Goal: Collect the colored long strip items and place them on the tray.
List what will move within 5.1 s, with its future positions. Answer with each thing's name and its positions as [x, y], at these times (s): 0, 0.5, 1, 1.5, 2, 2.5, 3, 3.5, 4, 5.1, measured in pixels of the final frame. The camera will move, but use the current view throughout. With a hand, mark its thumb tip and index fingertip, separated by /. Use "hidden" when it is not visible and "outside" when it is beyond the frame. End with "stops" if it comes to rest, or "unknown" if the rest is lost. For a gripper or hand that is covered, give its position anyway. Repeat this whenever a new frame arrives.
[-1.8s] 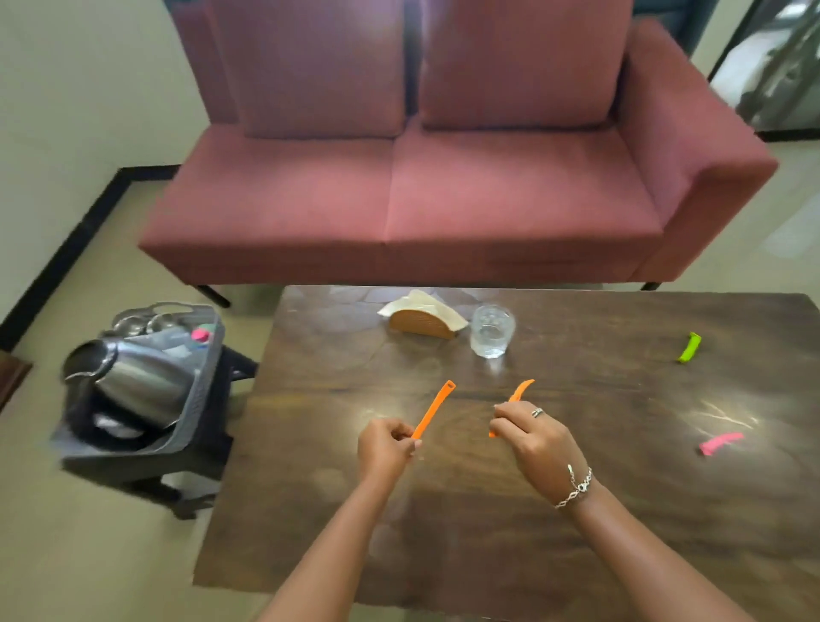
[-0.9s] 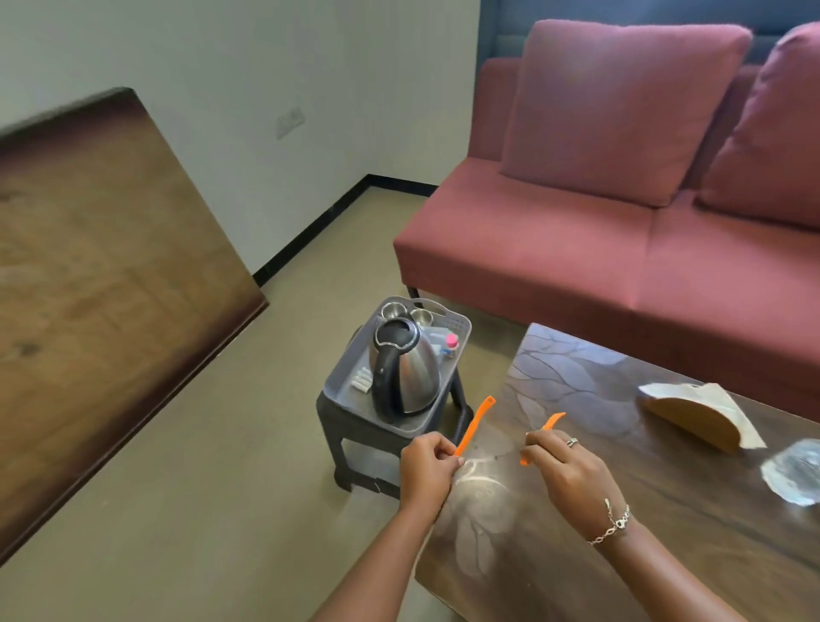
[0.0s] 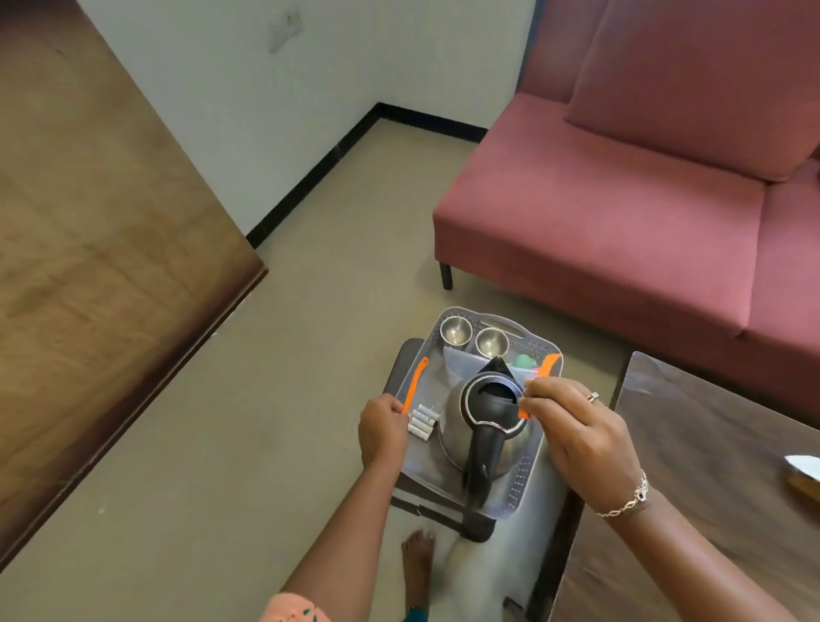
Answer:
orange bag clip: [414, 385] [432, 376] [427, 377] [422, 384] [422, 384] [422, 384] [422, 384] [422, 384] [422, 384] hidden
orange bag clip: [538, 381] [500, 351] [453, 343] [424, 371] [426, 379] [427, 379] [425, 388] [425, 388] hidden hidden
left hand: [405, 412]/[404, 414] [412, 385]/[417, 378] [412, 391]/[419, 391] [390, 399]/[400, 402] [389, 409]/[397, 394] [394, 414]/[401, 398] [400, 416]/[400, 387] [597, 571]/[564, 492] outside outside
right hand: [542, 393]/[528, 401] [491, 345]/[487, 360] [441, 332]/[442, 355] [410, 386]/[409, 388] [406, 406]/[404, 399] [408, 407]/[406, 394] [476, 377]/[458, 345] [693, 569]/[698, 512] outside outside

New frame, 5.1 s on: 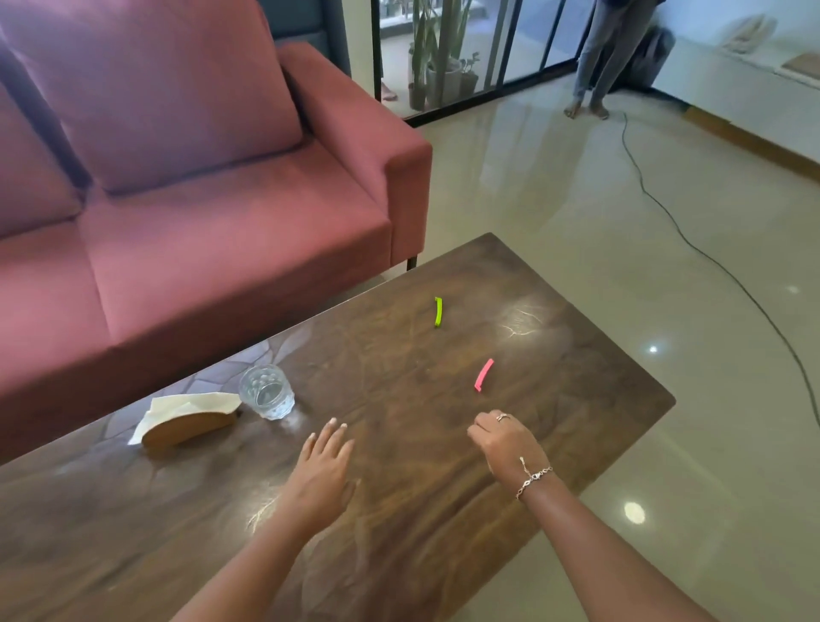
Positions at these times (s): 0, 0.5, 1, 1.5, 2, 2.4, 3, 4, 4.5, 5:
green bag clip: [438, 312] [438, 312] [438, 312] [444, 314] [423, 326] [345, 384] outside outside outside outside
pink bag clip: [483, 375] [483, 375] [480, 377] [485, 374] [479, 337] [426, 365] [173, 565] outside outside outside
left hand: [363, 466]/[357, 427] [411, 371]/[402, 358] [436, 321]/[423, 316] [435, 324]/[431, 322] [418, 348]/[418, 344] [340, 416]/[335, 416] outside outside outside outside
right hand: [501, 442]/[488, 455] [513, 376]/[506, 382] [495, 372]/[490, 374] [502, 363]/[499, 375] [496, 350]/[489, 338] [438, 377]/[429, 370] [190, 582]/[178, 580] outside outside outside

